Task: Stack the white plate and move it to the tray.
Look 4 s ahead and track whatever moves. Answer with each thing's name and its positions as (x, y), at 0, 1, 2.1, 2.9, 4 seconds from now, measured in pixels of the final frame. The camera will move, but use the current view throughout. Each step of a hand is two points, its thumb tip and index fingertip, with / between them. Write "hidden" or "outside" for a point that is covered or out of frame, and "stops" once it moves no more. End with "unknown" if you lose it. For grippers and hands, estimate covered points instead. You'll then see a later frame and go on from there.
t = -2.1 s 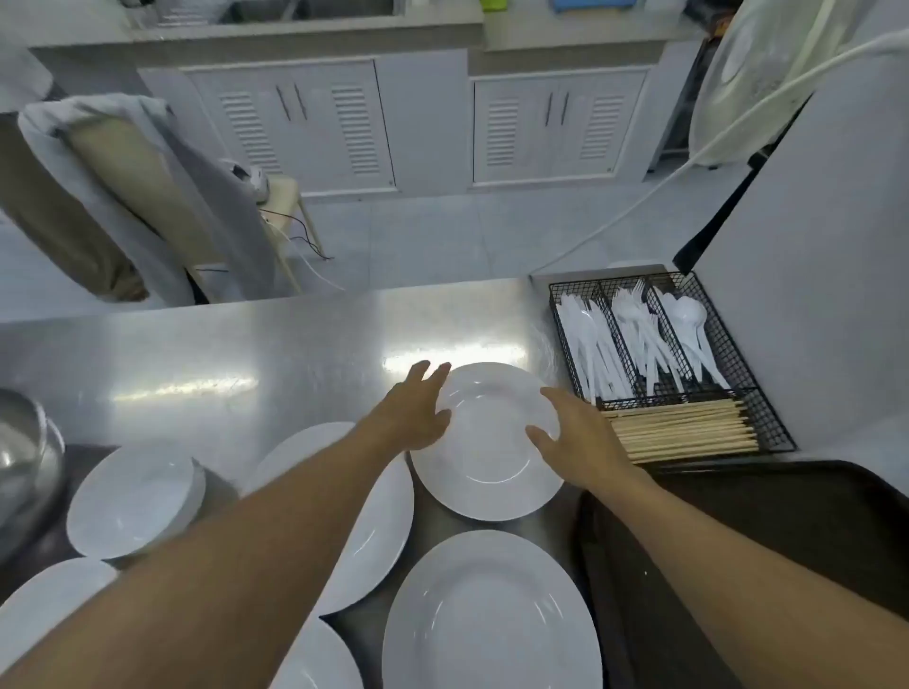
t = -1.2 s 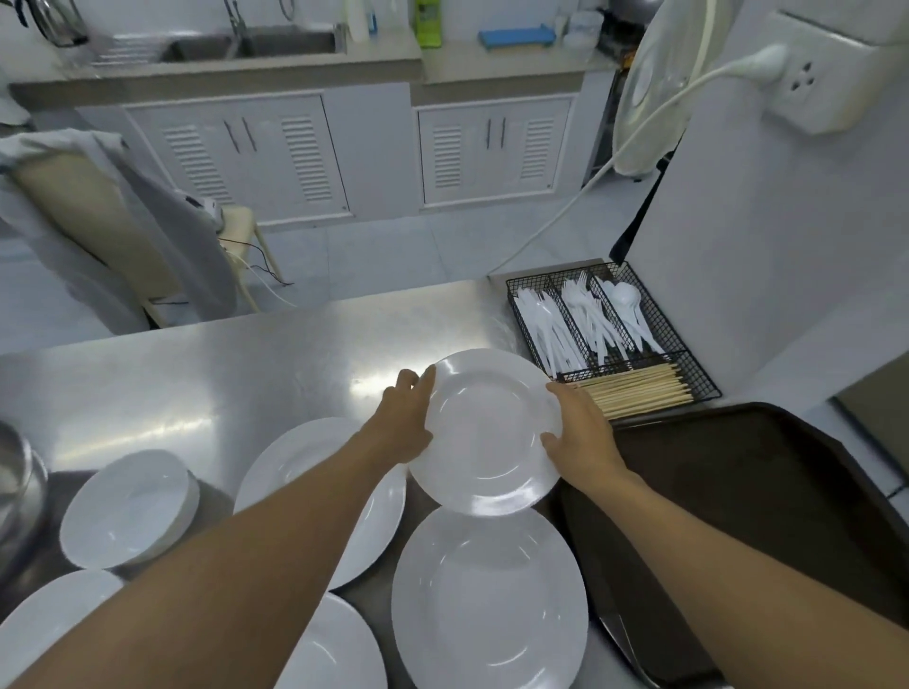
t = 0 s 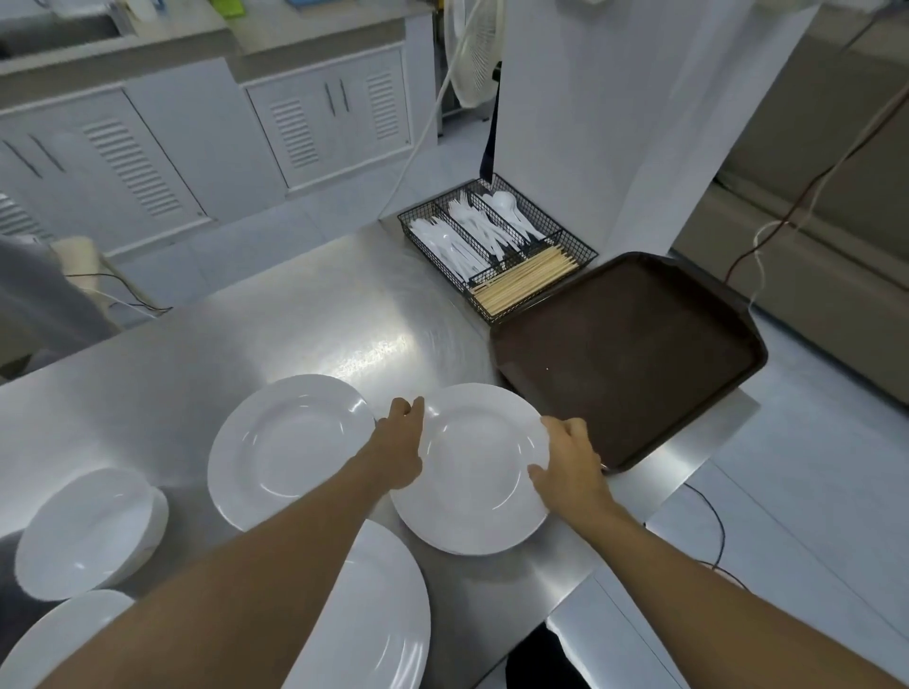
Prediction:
white plate: (473, 467) (328, 429) (283, 443) (293, 558) (352, 620)
left hand: (410, 455)/(417, 404) (269, 448)/(244, 393) (233, 471)/(202, 428) (220, 570)/(210, 513) (287, 586)/(285, 527)
right hand: (531, 467)/(537, 429) (387, 399)/(385, 375) (337, 406)/(334, 383) (344, 503)/(359, 483) (413, 535)/(400, 513)

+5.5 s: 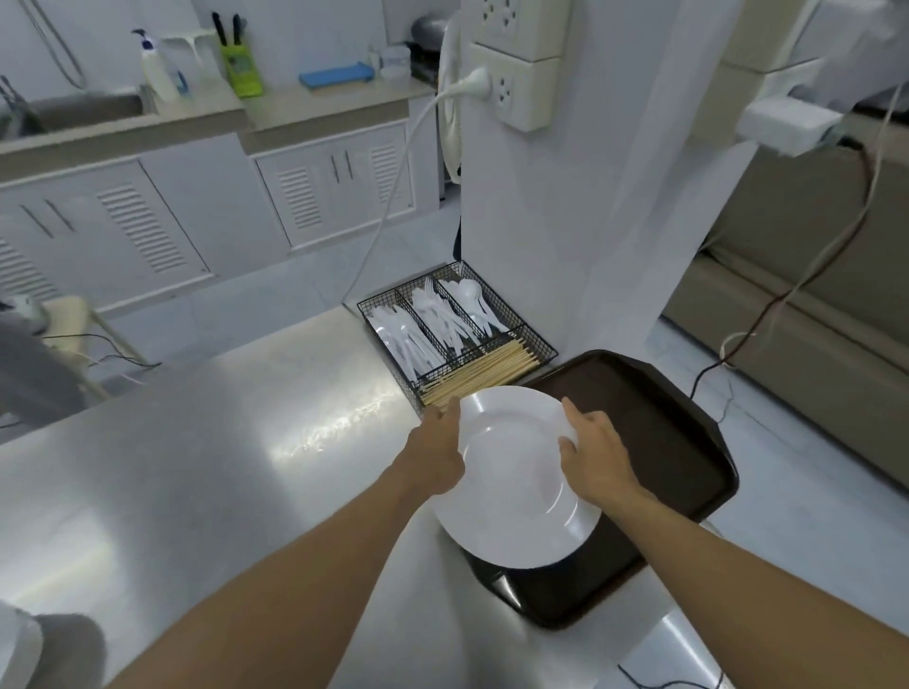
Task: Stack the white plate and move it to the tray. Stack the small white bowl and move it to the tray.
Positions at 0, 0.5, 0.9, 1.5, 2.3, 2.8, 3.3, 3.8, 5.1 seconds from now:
white plate: (516, 476) (531, 452) (531, 460) (506, 458) stops
small white bowl: (14, 646) (14, 646) (14, 646) (14, 646) (14, 646) (14, 646) (14, 646) outside outside
left hand: (454, 449)/(456, 394) (471, 444)/(470, 386) (468, 446)/(466, 398) (421, 405)/(410, 361) (102, 568)/(66, 515) outside outside outside outside
right hand: (565, 433)/(571, 395) (571, 415)/(566, 387) (563, 424)/(566, 395) (471, 392)/(490, 361) (189, 501)/(217, 447) outside/(20, 593) outside outside outside

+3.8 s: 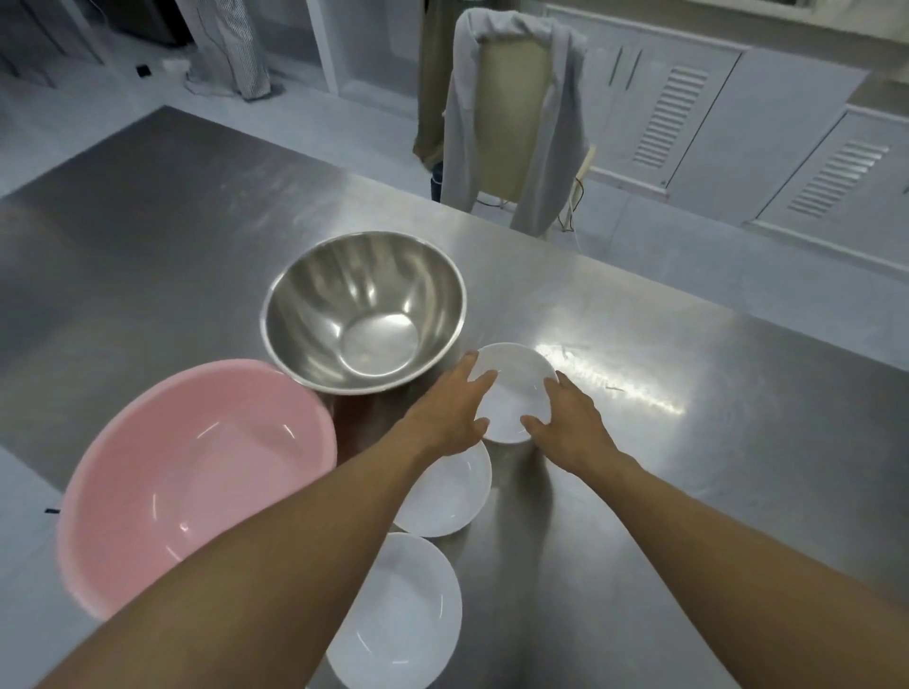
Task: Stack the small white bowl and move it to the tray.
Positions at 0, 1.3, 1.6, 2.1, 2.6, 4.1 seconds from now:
small white bowl: (510, 392) (451, 470) (452, 467) (419, 503) (413, 599) (731, 549)
left hand: (486, 417)/(490, 363) (423, 512)/(420, 444) (426, 514)/(420, 440) (393, 576)/(374, 484) (393, 676)/(369, 577) (680, 578)/(716, 478)
right hand: (523, 414)/(538, 383) (471, 509)/(482, 459) (478, 503)/(489, 452) (459, 556)/(460, 482) (453, 650)/(447, 565) (773, 612)/(814, 504)

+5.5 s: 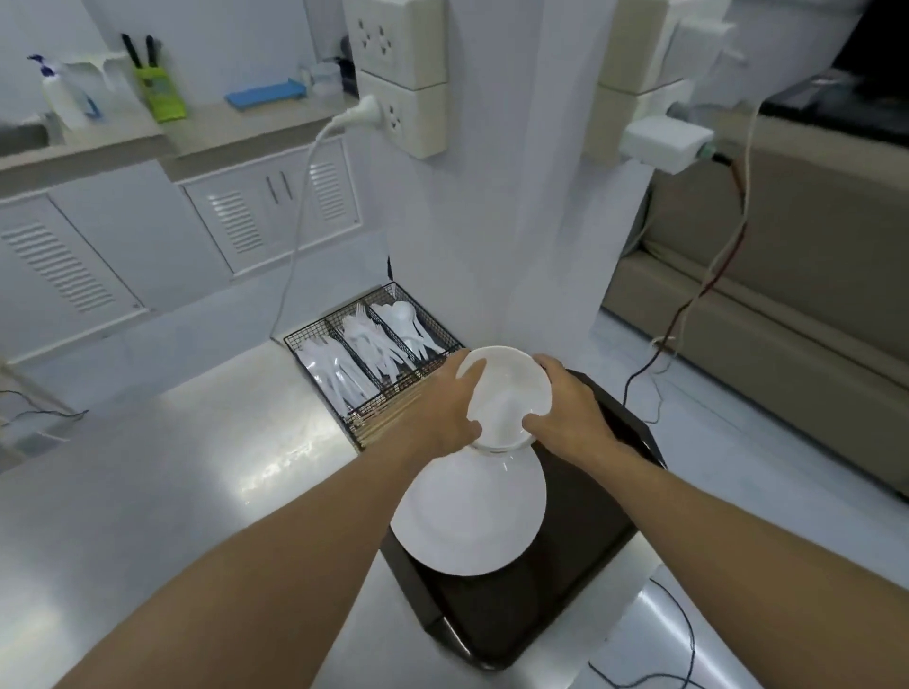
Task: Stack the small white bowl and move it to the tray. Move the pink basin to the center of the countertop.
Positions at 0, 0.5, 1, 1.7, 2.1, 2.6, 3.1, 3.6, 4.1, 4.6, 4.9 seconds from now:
small white bowl: (503, 396) (551, 385) (546, 393) stops
left hand: (476, 425)/(477, 358) (529, 401)/(535, 346) (529, 401)/(530, 353) (457, 382)/(446, 349) (322, 449)/(301, 408) (28, 633)/outside outside outside unknown
right hand: (526, 422)/(530, 364) (566, 401)/(577, 351) (565, 406)/(579, 361) (504, 378)/(511, 342) (377, 431)/(380, 383) (132, 566)/(133, 502) outside outside outside unknown

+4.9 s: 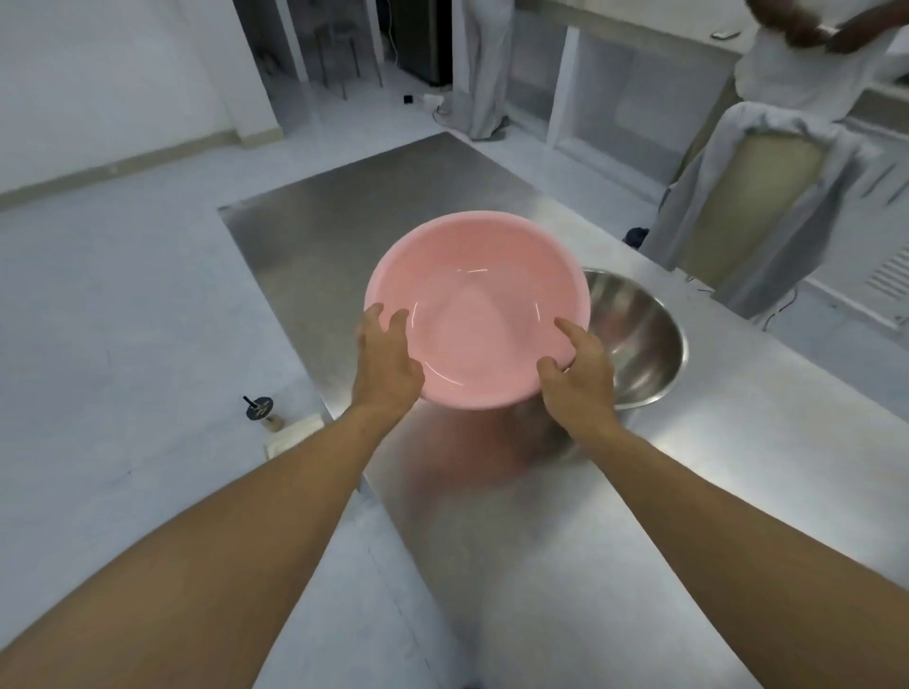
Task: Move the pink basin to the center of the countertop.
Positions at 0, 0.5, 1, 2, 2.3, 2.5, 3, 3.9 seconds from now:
pink plastic basin: (477, 310) (586, 324) (596, 348) (674, 495) (765, 552) (837, 601) outside outside
left hand: (404, 364)/(403, 312) (516, 344)/(530, 300) (533, 371)/(541, 330) (596, 446)/(616, 412) (677, 491)/(699, 459) (746, 530)/(769, 490) outside outside
right hand: (551, 361)/(560, 318) (662, 376)/(679, 338) (671, 402)/(702, 361) (820, 584)/(832, 512) outside outside outside outside

